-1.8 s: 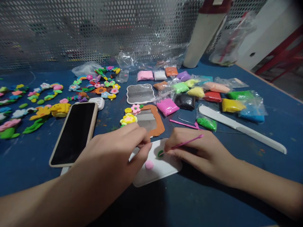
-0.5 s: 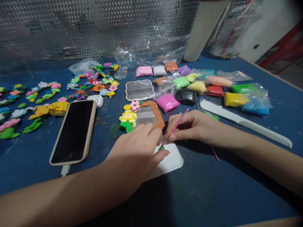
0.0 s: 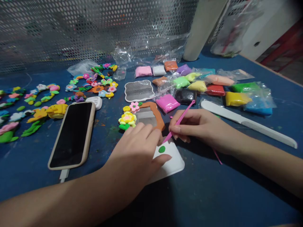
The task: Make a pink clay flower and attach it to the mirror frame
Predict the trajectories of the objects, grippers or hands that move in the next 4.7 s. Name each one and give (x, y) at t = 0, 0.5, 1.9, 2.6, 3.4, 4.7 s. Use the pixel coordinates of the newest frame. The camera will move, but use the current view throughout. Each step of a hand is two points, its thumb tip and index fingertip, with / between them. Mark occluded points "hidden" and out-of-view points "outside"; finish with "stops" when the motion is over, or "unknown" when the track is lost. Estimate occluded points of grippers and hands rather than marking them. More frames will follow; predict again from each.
pink plastic clay knife: (178, 123) (189, 131) (193, 133) (186, 126) (188, 127) (189, 129)
left hand: (167, 154)/(158, 148) (166, 152)/(156, 150) (163, 147)/(156, 152) (165, 147)/(157, 151) (165, 148)/(158, 152) (163, 146)/(158, 152)
right hand: (171, 131)/(174, 134) (176, 139)/(175, 146) (177, 141)/(174, 148) (173, 133)/(175, 141) (174, 135)/(173, 141) (176, 137)/(173, 144)

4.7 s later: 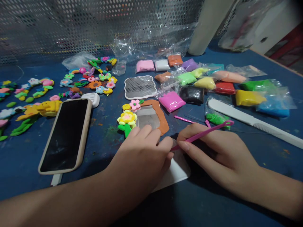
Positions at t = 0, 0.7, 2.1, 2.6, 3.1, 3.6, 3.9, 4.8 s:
pink plastic clay knife: (201, 134) (199, 131) (190, 131) (207, 128) (224, 119) (219, 123) (203, 137) (200, 138)
green clay leaf: hidden (170, 151) (163, 151) (166, 145) (164, 148) (162, 150) stops
left hand: (166, 151)/(161, 158) (167, 151)/(160, 157) (171, 158)/(155, 156) (170, 157)/(152, 154) (164, 153)/(171, 144) (153, 157)/(161, 152) (170, 157)/(154, 147) (172, 149)/(155, 153)
right hand: (183, 143)/(180, 150) (183, 139)/(182, 146) (176, 138)/(180, 149) (184, 136)/(183, 143) (192, 128)/(193, 139) (190, 132)/(190, 141) (178, 143)/(172, 149) (179, 144)/(172, 152)

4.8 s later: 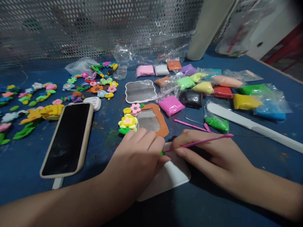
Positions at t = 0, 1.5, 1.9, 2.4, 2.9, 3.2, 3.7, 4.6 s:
pink plastic clay knife: (199, 142) (228, 158) (196, 153) stops
green clay leaf: (162, 153) (162, 153) (162, 153) (159, 159) (157, 135) (152, 137) (144, 119) (140, 107)
left hand: (172, 153)/(156, 157) (181, 165)/(160, 147) (128, 114)/(128, 120) (106, 97)/(104, 114) (153, 137)/(147, 148) (146, 134)/(141, 150) (132, 108)/(123, 133) (108, 70)/(110, 91)
right hand: (179, 148)/(172, 156) (195, 147)/(177, 147) (196, 148)/(177, 145) (164, 164)/(156, 166) (155, 136)/(152, 123) (150, 144)/(147, 130) (146, 122)/(147, 125) (134, 104)/(138, 107)

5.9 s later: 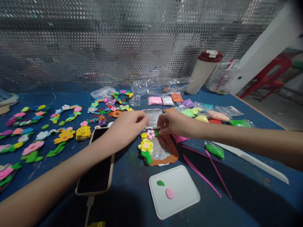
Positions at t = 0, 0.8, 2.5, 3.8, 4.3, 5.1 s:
green clay leaf: (157, 133) (156, 132) (166, 138) stops
left hand: (148, 118)/(146, 128) (147, 119)/(144, 128) outside (203, 191)/(208, 197) (201, 190)/(211, 196) (196, 183)/(205, 189)
right hand: (160, 134)/(159, 130) (159, 134)/(159, 134) (220, 141)/(221, 144) (201, 169)/(199, 173) stops

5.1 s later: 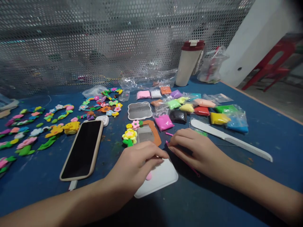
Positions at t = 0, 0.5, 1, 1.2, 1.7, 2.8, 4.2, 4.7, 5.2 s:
green clay leaf: hidden (161, 158) hidden hidden hidden (167, 155) (168, 150) (174, 154) (170, 156)
left hand: (161, 159)/(168, 163) (161, 158)/(162, 163) (162, 162)/(162, 173) (168, 155)/(166, 163) (172, 155)/(168, 163) (168, 153)/(169, 166) (165, 153)/(168, 160) (168, 152)/(168, 167) (172, 153)/(170, 172)
right hand: (172, 147)/(172, 152) (172, 147)/(173, 152) (172, 148)/(172, 153) (172, 147)/(173, 153) (166, 155)/(160, 152) (171, 154)/(163, 151) (170, 151)/(164, 147) (174, 154)/(170, 157) (172, 155)/(165, 156)

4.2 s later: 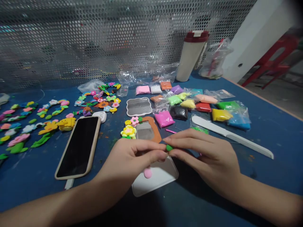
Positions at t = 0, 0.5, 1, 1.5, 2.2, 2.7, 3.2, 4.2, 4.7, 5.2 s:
green clay leaf: (169, 148) (176, 152) (172, 155) (166, 152) (165, 146) (166, 148) (165, 150) (166, 155) (158, 162) (158, 161)
left hand: (167, 152)/(169, 159) (170, 151)/(169, 166) (175, 151)/(172, 172) (171, 150)/(167, 164) (166, 148)/(168, 159) (166, 151)/(172, 158) (169, 150)/(166, 156) (167, 167)/(170, 146) (157, 164)/(151, 153) (150, 164)/(151, 160)
right hand: (172, 149)/(165, 146) (177, 153)/(173, 157) (175, 154)/(167, 155) (169, 156)/(164, 146) (166, 156)/(159, 146) (171, 149)/(166, 149) (174, 151)/(167, 151) (166, 154)/(165, 159) (162, 163)/(159, 166) (180, 148)/(181, 146)

